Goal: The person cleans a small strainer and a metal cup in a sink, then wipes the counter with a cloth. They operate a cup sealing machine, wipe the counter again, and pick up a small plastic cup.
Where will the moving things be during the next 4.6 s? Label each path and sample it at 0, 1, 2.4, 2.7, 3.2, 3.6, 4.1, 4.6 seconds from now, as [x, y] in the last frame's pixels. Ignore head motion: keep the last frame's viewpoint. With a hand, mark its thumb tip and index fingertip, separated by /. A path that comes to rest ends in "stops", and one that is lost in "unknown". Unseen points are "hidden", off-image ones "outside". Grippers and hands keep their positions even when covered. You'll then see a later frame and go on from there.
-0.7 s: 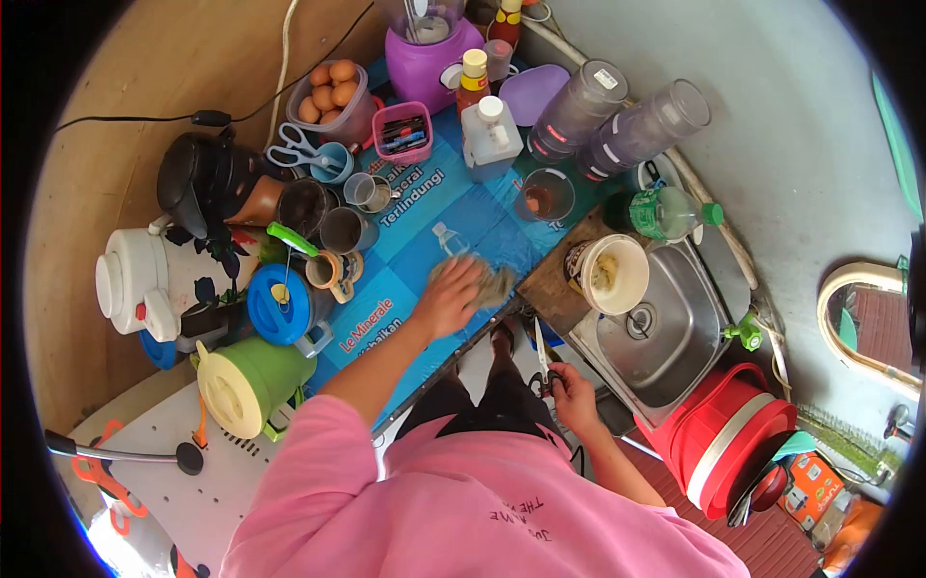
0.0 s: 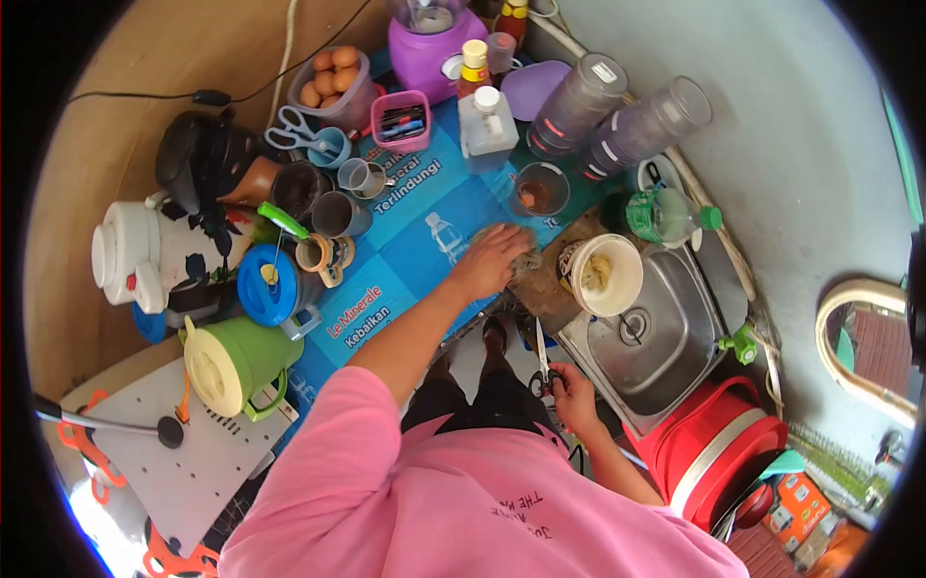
gray-brown wiping cloth: [518, 254] [450, 229] [326, 416] [335, 398] [307, 467] [377, 417] [371, 495] [348, 497]
black-handled scissors: [544, 364] [546, 356] [545, 355] [497, 327] [443, 257] [455, 249] [449, 285] [449, 285]
left hand: [500, 265]/[520, 245] [455, 253]/[447, 227] [336, 425]/[318, 411] [356, 403]/[337, 388] [319, 449]/[299, 440] [365, 423]/[358, 401] [348, 490]/[331, 478] outside
right hand: [555, 377]/[551, 364] [558, 360]/[549, 351] [549, 356]/[536, 347] [502, 330]/[490, 321] [446, 260]/[438, 248] [459, 259]/[459, 247] [404, 339]/[389, 327] [360, 496]/[350, 488]

